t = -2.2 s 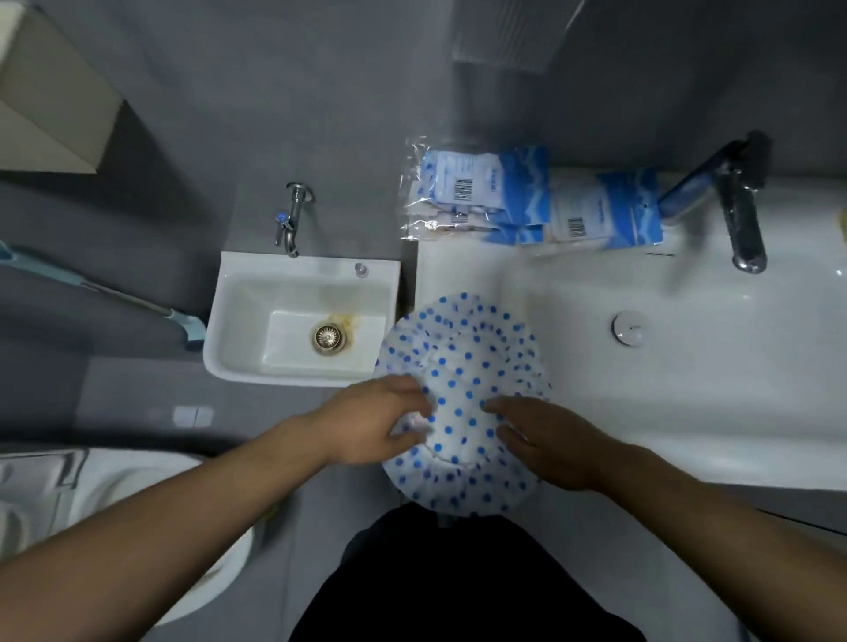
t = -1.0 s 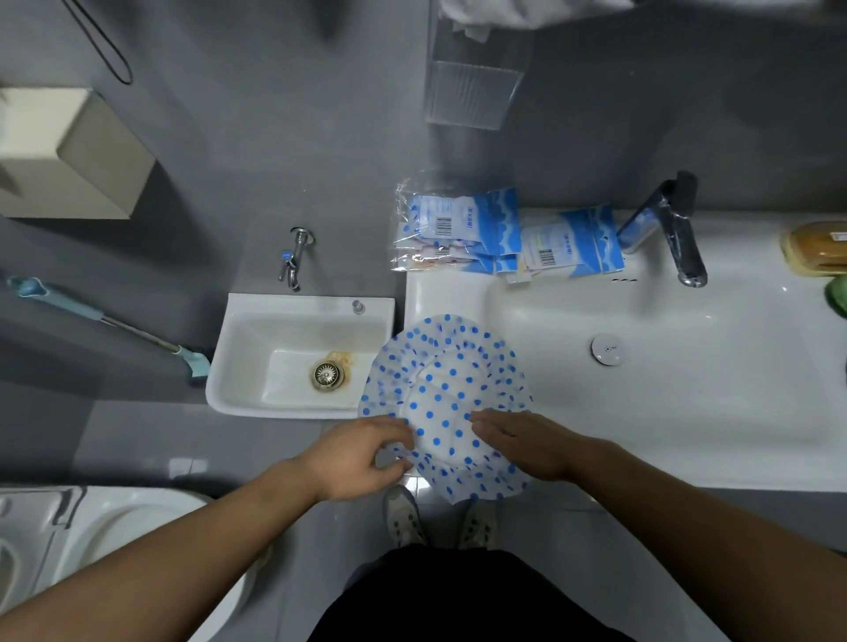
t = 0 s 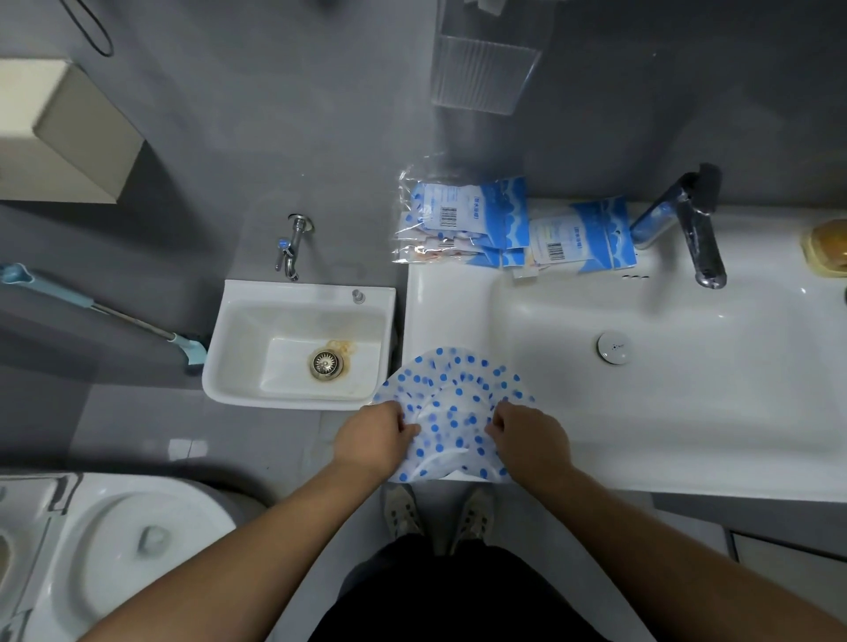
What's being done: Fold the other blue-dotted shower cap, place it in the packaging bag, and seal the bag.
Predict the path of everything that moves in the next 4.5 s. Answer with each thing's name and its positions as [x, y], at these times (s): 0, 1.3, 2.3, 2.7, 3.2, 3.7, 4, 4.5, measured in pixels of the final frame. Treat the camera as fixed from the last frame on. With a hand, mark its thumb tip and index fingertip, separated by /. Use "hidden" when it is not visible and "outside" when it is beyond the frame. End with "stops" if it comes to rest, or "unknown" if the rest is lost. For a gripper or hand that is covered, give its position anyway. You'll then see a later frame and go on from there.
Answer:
blue-dotted shower cap: [451, 417] [455, 444] [461, 444] [490, 442] [455, 447] [460, 450] [460, 446] [541, 354]
left hand: [416, 422]/[398, 431] [421, 410]/[416, 411] [448, 421]/[447, 427] [436, 394]/[454, 416] [435, 400]/[463, 427] [442, 419]/[460, 430] [439, 412]/[454, 421] [501, 329]/[514, 337]
right hand: [490, 416]/[498, 421] [509, 382]/[501, 426] [458, 381]/[433, 429] [510, 399]/[539, 384] [484, 385]/[451, 420] [466, 420]/[464, 415] [478, 449]/[457, 448] [563, 367]/[536, 357]

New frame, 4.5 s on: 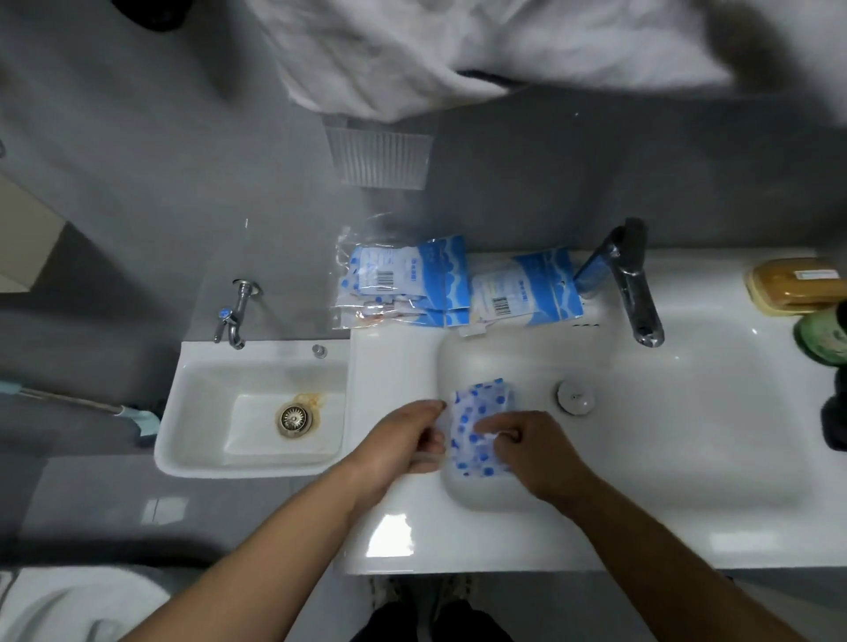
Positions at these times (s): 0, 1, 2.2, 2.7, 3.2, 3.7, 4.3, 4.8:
blue-dotted shower cap: [480, 428] [602, 350] [509, 397] [551, 191] [437, 245] [441, 184] [440, 250] [382, 359]
clear and blue packaging bag: [521, 291] [519, 352] [444, 331] [504, 339] [437, 365] [414, 369] [430, 414] [401, 406]
left hand: [434, 405]/[451, 411] [514, 391]/[527, 379] [381, 297]/[369, 298] [448, 373]/[490, 330] [453, 335]/[454, 300] [411, 236]/[428, 235] [413, 259]/[423, 213] [353, 172]/[353, 135]
right hand: [503, 441]/[475, 432] [620, 363]/[594, 343] [556, 402]/[501, 426] [552, 302]/[535, 150] [469, 327]/[410, 262] [469, 226]/outside [448, 144]/outside [382, 376]/[393, 316]

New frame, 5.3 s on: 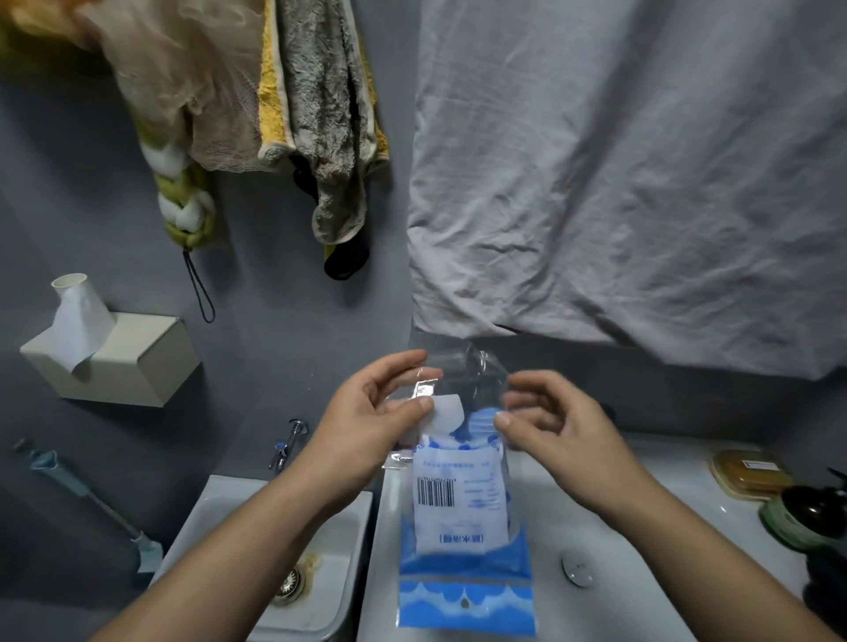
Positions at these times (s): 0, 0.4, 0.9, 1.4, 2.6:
blue-dotted shower cap: [463, 484] [464, 496] [464, 512] [448, 521] [419, 410]
clear and blue packaging bag: [463, 500] [462, 515] [465, 528] [453, 530] [426, 411]
left hand: [429, 403]/[427, 357] [432, 407]/[422, 371] [402, 425]/[426, 430] [417, 467]/[415, 447] [395, 399]/[381, 411]
right hand: [493, 425]/[501, 388] [507, 415]/[499, 422] [518, 439]/[503, 440] [467, 457]/[470, 455] [417, 442]/[421, 418]

